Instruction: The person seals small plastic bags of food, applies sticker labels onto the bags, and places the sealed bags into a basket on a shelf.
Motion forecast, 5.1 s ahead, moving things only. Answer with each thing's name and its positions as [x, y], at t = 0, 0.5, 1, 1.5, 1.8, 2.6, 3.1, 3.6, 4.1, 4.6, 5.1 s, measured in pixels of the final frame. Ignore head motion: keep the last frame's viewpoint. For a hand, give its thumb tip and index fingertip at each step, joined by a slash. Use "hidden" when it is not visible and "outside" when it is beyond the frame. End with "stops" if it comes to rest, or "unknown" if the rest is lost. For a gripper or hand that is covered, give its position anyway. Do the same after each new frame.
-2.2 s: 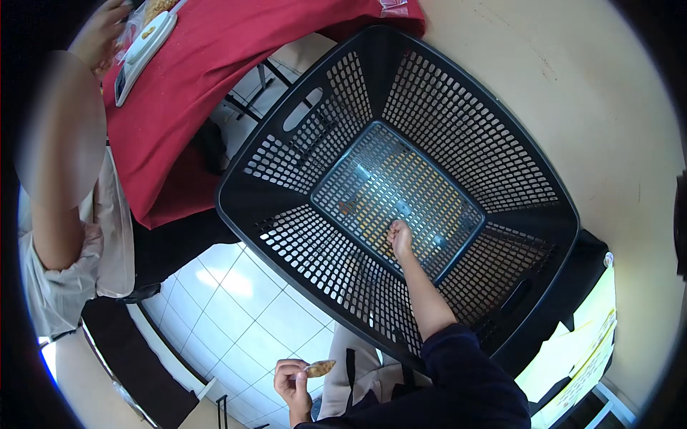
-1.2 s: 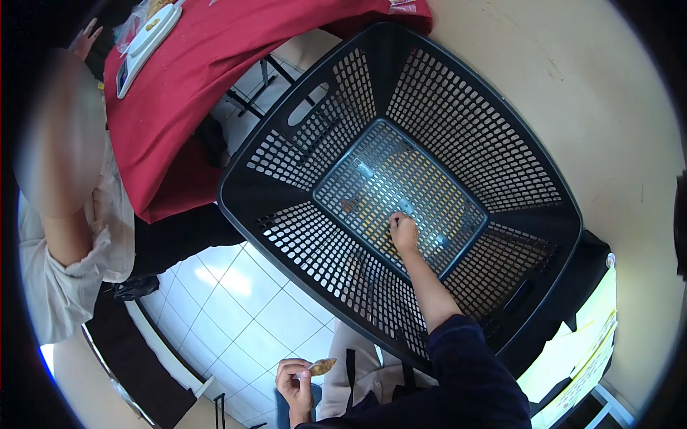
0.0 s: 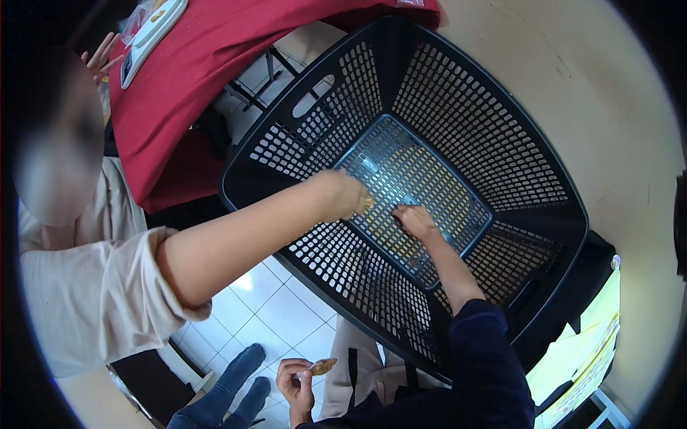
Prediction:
small clear bag of snacks: [321, 367] [327, 364] [327, 362] [328, 360] [325, 362] [323, 363] [323, 363] [323, 362] [323, 361] [318, 360] [285, 370]
right hand: [402, 217]/[398, 215] [402, 216]/[395, 214] [402, 216]/[398, 214] [400, 219]/[399, 218] [400, 216]/[401, 216] [400, 215]/[396, 214] [400, 215]/[397, 212] [398, 215]/[397, 211] [398, 214]/[397, 214] [397, 215]/[397, 213] [445, 183]/[441, 182]

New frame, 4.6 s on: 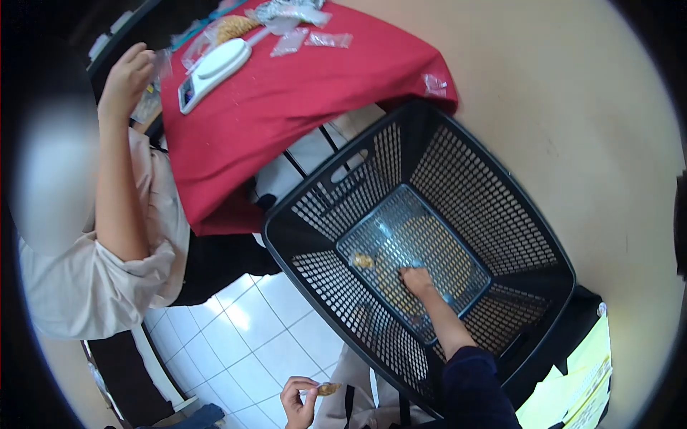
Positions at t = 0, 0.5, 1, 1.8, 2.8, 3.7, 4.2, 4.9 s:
small clear bag of snacks: [327, 388] [303, 389] [205, 351] [239, 337] [322, 389] [311, 421] outside outside
small clear bag of snacks: [362, 260] [362, 260] [362, 260] [362, 260] [365, 261] [496, 351] hidden hidden
left hand: [314, 388]/[312, 391] [292, 383]/[291, 384] [193, 335]/[192, 335] [229, 340]/[228, 341] [313, 387]/[313, 390] [304, 409]/[307, 408] outside outside
right hand: [406, 276]/[406, 273] [450, 249]/[446, 248] [209, 45]/[215, 42] [391, 111]/[387, 103] [364, 262]/[362, 256] [521, 328]/[540, 309] unknown

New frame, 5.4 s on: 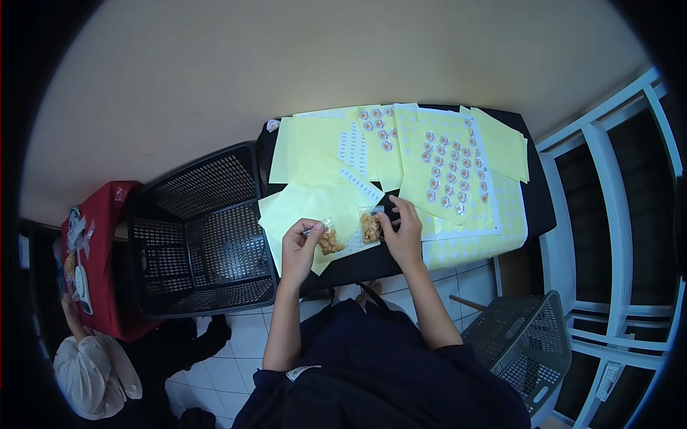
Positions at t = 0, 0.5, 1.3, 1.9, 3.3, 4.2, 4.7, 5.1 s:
small clear bag of snacks: [330, 239] [336, 241] [351, 245] [360, 274] [351, 283] [308, 217] stops
right hand: [384, 215]/[391, 204] [399, 268]/[383, 271] [502, 282]/[520, 275] [376, 254]/[377, 250] [360, 266]/[364, 262] [339, 179]/[349, 154] [333, 179]/[345, 157] [337, 176]/[343, 158]

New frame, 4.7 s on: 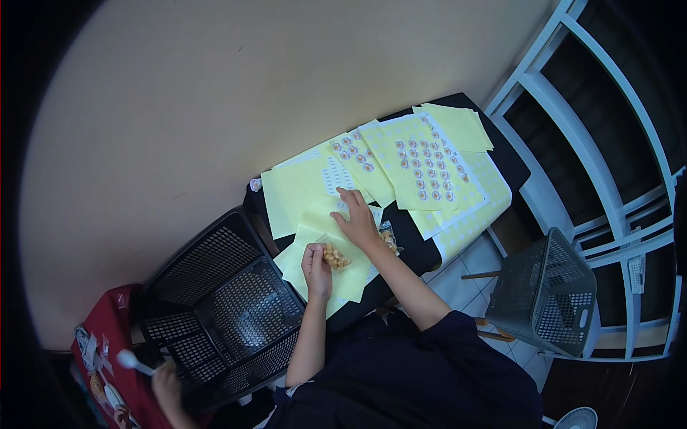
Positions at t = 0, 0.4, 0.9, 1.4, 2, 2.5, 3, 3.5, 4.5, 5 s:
small clear bag of snacks: [334, 256] [334, 256] [345, 250] [346, 247] [346, 247] [346, 247] [346, 247] [346, 247] [357, 250] [363, 248]
yellow sheet with small white labels: [331, 241] [331, 239] [343, 238] [338, 241] [331, 246] [331, 249] [330, 248] [331, 250] [347, 233] [347, 233]
small white sticker label: hidden hidden hidden hidden hidden hidden [342, 201] [343, 200] [369, 245] [366, 244]
left hand: [316, 246]/[322, 248] [318, 246]/[322, 248] [335, 238]/[322, 225] [328, 221]/[304, 202] [329, 217]/[324, 200] [330, 207]/[335, 186] [330, 204]/[333, 187] [332, 201]/[332, 188] [363, 256]/[351, 244] [374, 252]/[365, 239]
right hand: [336, 214]/[339, 190] [338, 210]/[338, 192] [507, 239]/[515, 232] [535, 217]/[541, 218] [349, 209]/[345, 194] [346, 205]/[345, 196] [345, 206]/[344, 202] [346, 207]/[348, 204] [375, 247]/[372, 246] [374, 244]/[371, 244]

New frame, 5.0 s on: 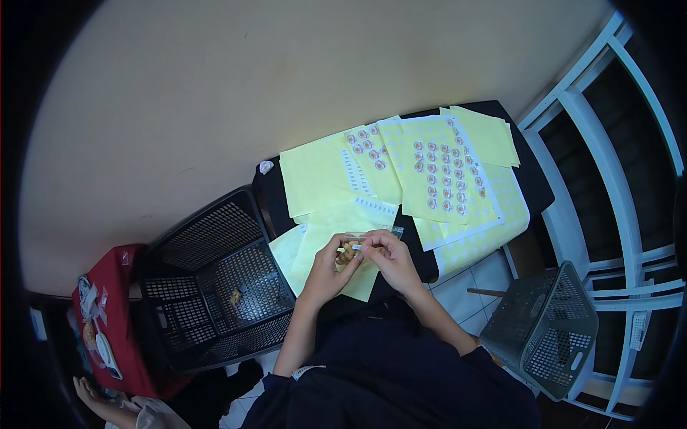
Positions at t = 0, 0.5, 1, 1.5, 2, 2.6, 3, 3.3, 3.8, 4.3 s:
small clear bag of snacks: [348, 252] [351, 256] [349, 273] [372, 290] [429, 290] [545, 302] [552, 372] [575, 384] [643, 362] [648, 319]
small clear bag of snacks: [396, 233] [396, 233] [396, 233] [396, 233] [396, 233] [375, 236] [368, 246] [436, 287] [562, 336] [568, 348]
small white sticker label: [356, 247] [357, 247] [353, 262] [373, 280] hidden hidden hidden hidden hidden hidden
left hand: [362, 257]/[355, 241] [364, 259]/[358, 244] [354, 265]/[355, 261] [367, 279]/[372, 274] [416, 281]/[416, 273] [382, 238]/[373, 226] [366, 240]/[371, 224] [439, 286]/[443, 268] [568, 338]/[568, 325] [573, 350]/[570, 343]
right hand: [364, 248]/[362, 247] [366, 247]/[366, 245] [360, 263]/[364, 261] [376, 280]/[391, 265] [431, 281]/[429, 279] [543, 300]/[540, 294] [551, 373]/[551, 369] [575, 384]/[574, 383] [642, 364]/[641, 363] [648, 317]/[648, 316]

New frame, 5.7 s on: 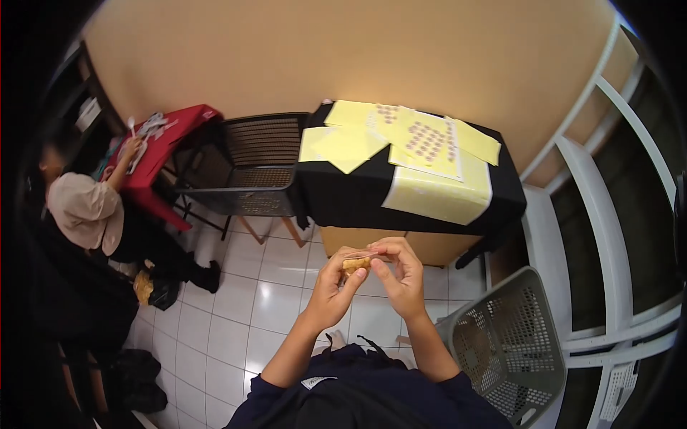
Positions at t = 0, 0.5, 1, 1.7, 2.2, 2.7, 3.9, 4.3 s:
small clear bag of snacks: [357, 263] [297, 191] [296, 120] [288, 107] [276, 106] stops
left hand: [364, 271]/[369, 253] [290, 192]/[290, 191] [292, 124]/[290, 124] [289, 108]/[282, 99] [278, 108]/[269, 98] stops
right hand: [375, 262]/[375, 254] [313, 186]/[312, 187] [302, 123]/[302, 122] [295, 108]/[295, 109] [285, 106]/[287, 106] stops

